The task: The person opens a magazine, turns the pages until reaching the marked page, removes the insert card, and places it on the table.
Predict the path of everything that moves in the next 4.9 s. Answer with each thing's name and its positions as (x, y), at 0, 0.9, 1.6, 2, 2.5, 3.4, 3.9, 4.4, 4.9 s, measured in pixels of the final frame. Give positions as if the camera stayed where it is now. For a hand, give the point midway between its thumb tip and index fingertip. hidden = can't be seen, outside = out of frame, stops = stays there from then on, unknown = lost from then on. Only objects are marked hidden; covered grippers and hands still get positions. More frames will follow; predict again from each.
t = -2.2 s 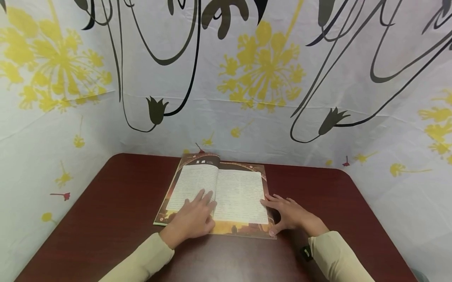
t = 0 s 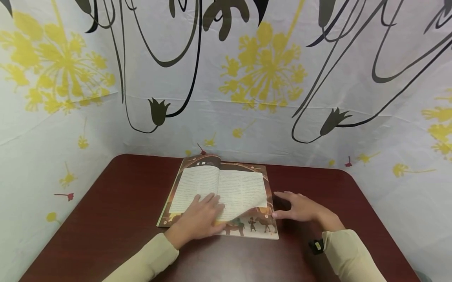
left hand: (227, 218) (234, 209) (228, 214) (228, 213) (225, 215) (221, 215) (218, 215) (219, 215) (227, 221)
right hand: (278, 203) (271, 216) (272, 217) unknown

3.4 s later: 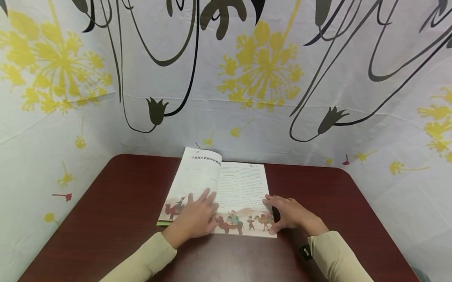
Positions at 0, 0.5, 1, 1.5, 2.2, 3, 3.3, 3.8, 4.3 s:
left hand: (219, 214) (216, 214) (217, 214) (226, 220) (225, 220) (221, 215) (223, 211) (229, 208) (228, 212)

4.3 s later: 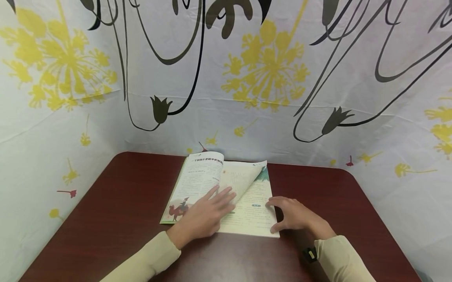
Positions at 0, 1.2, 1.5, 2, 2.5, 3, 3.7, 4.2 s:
left hand: (231, 211) (224, 214) (223, 214) (221, 214) (221, 213) (221, 213) (221, 213) (228, 220)

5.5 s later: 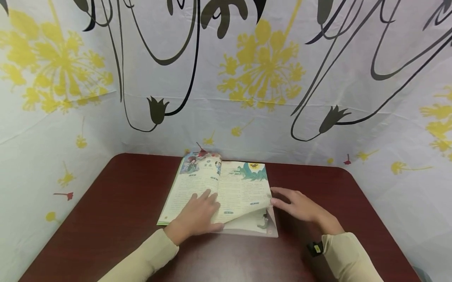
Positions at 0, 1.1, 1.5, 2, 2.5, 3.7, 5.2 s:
left hand: (224, 217) (230, 209) (229, 212) (225, 214) (221, 214) (218, 212) (229, 222)
right hand: (275, 195) (269, 222) (270, 223) (271, 223) (271, 223) (271, 223) (266, 212)

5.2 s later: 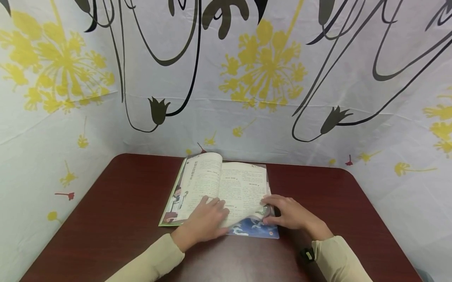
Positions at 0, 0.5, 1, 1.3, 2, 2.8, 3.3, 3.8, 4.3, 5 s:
left hand: (230, 223) (228, 220) (228, 217) (229, 214) (236, 208) (234, 212) (226, 218) (226, 217) (223, 215) (220, 215)
right hand: (267, 212) (269, 208) (274, 199) (275, 196) (273, 203) (272, 222) stops

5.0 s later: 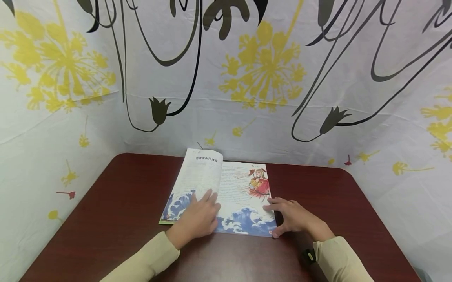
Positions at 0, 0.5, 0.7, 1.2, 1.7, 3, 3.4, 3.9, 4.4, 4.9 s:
left hand: (220, 213) (220, 213) (220, 213) (221, 212) (230, 215) (231, 209) (234, 204) (232, 208) (226, 214) (222, 213)
right hand: (272, 221) (272, 221) (272, 221) (271, 220) (270, 218) (275, 201) (272, 214) unknown

